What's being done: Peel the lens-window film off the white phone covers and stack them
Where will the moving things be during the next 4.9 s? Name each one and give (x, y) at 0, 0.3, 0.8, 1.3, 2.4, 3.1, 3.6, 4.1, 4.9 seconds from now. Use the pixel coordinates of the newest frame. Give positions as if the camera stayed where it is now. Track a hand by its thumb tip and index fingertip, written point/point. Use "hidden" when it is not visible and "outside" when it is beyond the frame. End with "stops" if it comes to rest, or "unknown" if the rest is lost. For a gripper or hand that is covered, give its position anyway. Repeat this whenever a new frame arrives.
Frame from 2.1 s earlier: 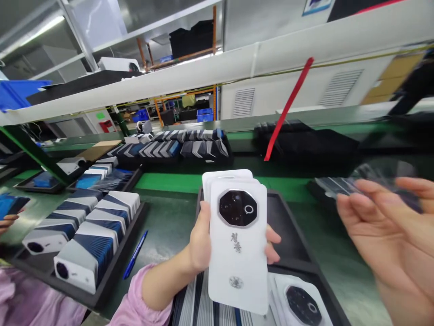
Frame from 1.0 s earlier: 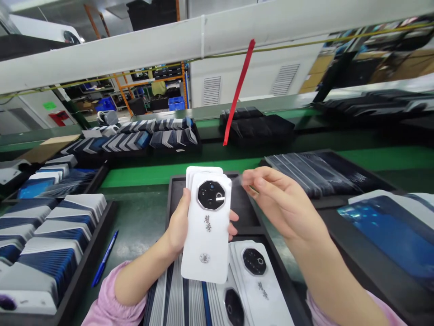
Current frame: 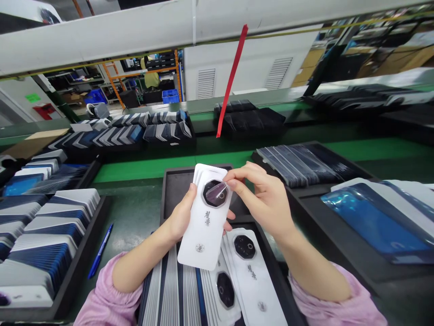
white phone cover: (206, 220) (206, 220) (205, 220) (205, 219) (251, 276) stops
white phone cover: (212, 169) (211, 169) (209, 168) (207, 166) (194, 215) (215, 206) (210, 228) (206, 216) (212, 225)
white phone cover: hidden hidden hidden hidden (180, 203) (206, 201) (194, 208) (183, 199) (192, 205)
clear lens film: hidden hidden hidden hidden hidden (221, 203) (266, 175) (322, 139) (247, 197)
left hand: (195, 179)/(231, 214) (192, 179)/(229, 213) (191, 179)/(229, 213) (193, 179)/(229, 212) (193, 191)/(217, 202) (218, 223)/(232, 216) (224, 226)/(233, 211) (220, 220)/(230, 207) (224, 225)/(235, 209)
right hand: (229, 179)/(226, 187) (226, 181)/(224, 190) (224, 183)/(222, 191) (211, 191)/(232, 155) (236, 211)/(235, 203) (226, 191)/(229, 195) (312, 179)/(316, 188) (302, 151)/(312, 151) (255, 184)/(272, 165)

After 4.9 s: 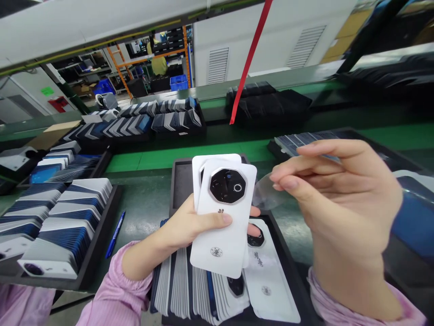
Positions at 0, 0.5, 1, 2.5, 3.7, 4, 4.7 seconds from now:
white phone cover: (224, 218) (225, 220) (227, 223) (225, 223) (218, 232) (217, 220) (220, 225)
clear lens film: (267, 190) (281, 183) (289, 181) hidden hidden hidden hidden
small red sticker: hidden hidden hidden hidden hidden (234, 117) (226, 134)
long red tape strip: (250, 57) (250, 57) (250, 57) (250, 57) (249, 69) (249, 63) (240, 61)
left hand: (238, 219)/(250, 203) (240, 221)/(253, 207) (243, 227)/(257, 212) (247, 221)/(247, 207) (240, 236)/(246, 213) (233, 222)/(237, 201) (238, 228)/(243, 207)
right hand: (277, 176)/(301, 154) (292, 170)/(332, 151) (301, 168)/(343, 149) (275, 149)/(294, 127) (245, 113)/(238, 116) (237, 108)/(228, 112) (228, 118)/(223, 122)

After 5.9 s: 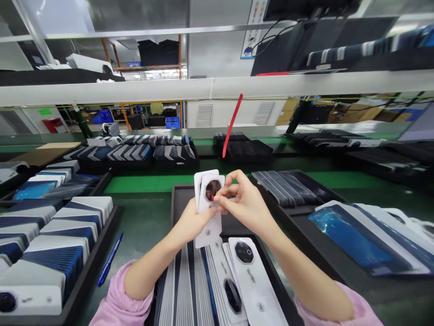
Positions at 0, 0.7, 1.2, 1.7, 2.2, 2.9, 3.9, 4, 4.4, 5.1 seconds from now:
white phone cover: (210, 210) (189, 188) (294, 66) hidden hidden hidden hidden hidden hidden hidden
white phone cover: (199, 197) (168, 184) (169, 188) (171, 187) (173, 191) (213, 224) (219, 216) (219, 215) (219, 215) (218, 220)
clear lens film: hidden hidden hidden hidden hidden (224, 204) (280, 166) (277, 166) (271, 167) (250, 195)
small red sticker: (213, 197) (188, 176) (290, 52) hidden hidden hidden hidden hidden hidden hidden
left hand: (222, 207)/(224, 197) (193, 183)/(193, 179) (173, 175)/(174, 168) (173, 170)/(178, 169) (178, 174)/(181, 170) (223, 204)/(227, 230) (197, 192)/(239, 222) (199, 192)/(238, 220) (200, 191)/(240, 223) (203, 189)/(237, 220)
right hand: (213, 198)/(228, 188) (191, 205)/(196, 192) (308, 69)/(303, 70) unknown

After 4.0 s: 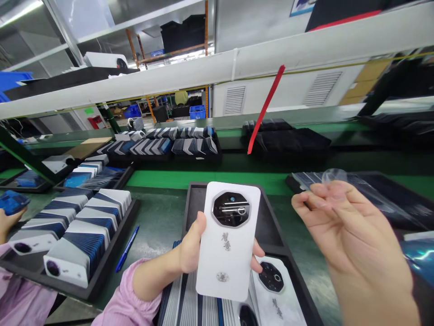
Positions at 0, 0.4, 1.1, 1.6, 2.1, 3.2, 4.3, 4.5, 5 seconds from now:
white phone cover: (228, 241) (228, 242) (230, 241) (239, 247) (247, 224) (274, 305) (275, 301) (276, 300) hidden
stack of white phone covers: (275, 301) (275, 301) (275, 301) (275, 301) (275, 301) (275, 301) outside outside hidden
clear lens film: (334, 177) (321, 178) (280, 215) (256, 219) hidden hidden hidden hidden hidden
left hand: (202, 208)/(258, 249) (203, 208)/(259, 254) (213, 198)/(258, 244) (232, 207)/(266, 252) (262, 247)/(254, 203) (233, 243)/(242, 219) (250, 249)/(250, 225) (246, 246)/(248, 222) outside/(328, 313)
right hand: (317, 192)/(333, 198) (314, 189)/(327, 194) (284, 203)/(300, 189) (259, 213)/(272, 196) (230, 259)/(247, 199) (254, 295)/(283, 254) (258, 304)/(269, 263) (256, 300)/(268, 263) outside/(263, 245)

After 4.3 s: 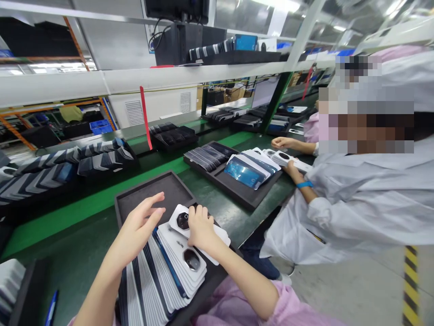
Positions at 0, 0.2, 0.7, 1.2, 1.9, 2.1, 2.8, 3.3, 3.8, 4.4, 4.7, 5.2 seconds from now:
stack of white phone covers: (201, 236) (201, 236) (189, 222) (171, 228) (109, 192) (109, 175) (122, 165) (127, 170) (131, 172) (132, 176) (131, 166) (124, 162)
left hand: (163, 206)/(164, 195) (161, 205)/(162, 194) (199, 269)/(205, 211) (208, 255)/(207, 219) (159, 208)/(124, 178) (160, 209)/(133, 177) (160, 209)/(133, 176) (156, 204)/(133, 177) (155, 200)/(132, 178) (152, 201)/(132, 181) (171, 222)/(134, 174) (174, 229)/(150, 187)
right hand: (193, 246)/(190, 216) (191, 245)/(189, 216) (196, 257)/(181, 206) (190, 253)/(181, 218) (146, 232)/(135, 206) (148, 228)/(138, 207) (150, 230)/(139, 204) (150, 227)/(137, 204) (150, 228)/(138, 209) (146, 242)/(140, 212) (150, 232)/(139, 200) (150, 226)/(139, 198)

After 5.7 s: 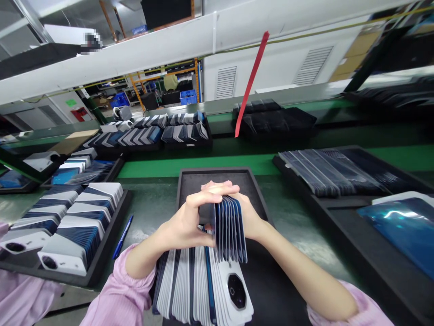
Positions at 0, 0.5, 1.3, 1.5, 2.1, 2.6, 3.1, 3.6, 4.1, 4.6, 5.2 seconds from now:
stack of white phone covers: (229, 229) (228, 231) (204, 189) (204, 204) (205, 209) (207, 214) stops
left hand: (233, 259)/(221, 201) (236, 257)/(228, 197) (226, 215)/(185, 168) (216, 215)/(194, 156) (227, 215)/(203, 172) (228, 218)/(202, 171) (220, 210)/(203, 169) (214, 216)/(202, 166) (214, 210)/(200, 167) (214, 208)/(202, 168) (219, 217)/(202, 169)
right hand: (204, 227)/(204, 190) (206, 227)/(204, 190) (213, 201)/(214, 194) (211, 205)/(201, 198) (198, 231)/(200, 196) (198, 235)/(194, 201) (198, 241)/(195, 200) (201, 246)/(198, 195) (204, 249)/(197, 194) (203, 253)/(196, 195) (199, 252)/(196, 195)

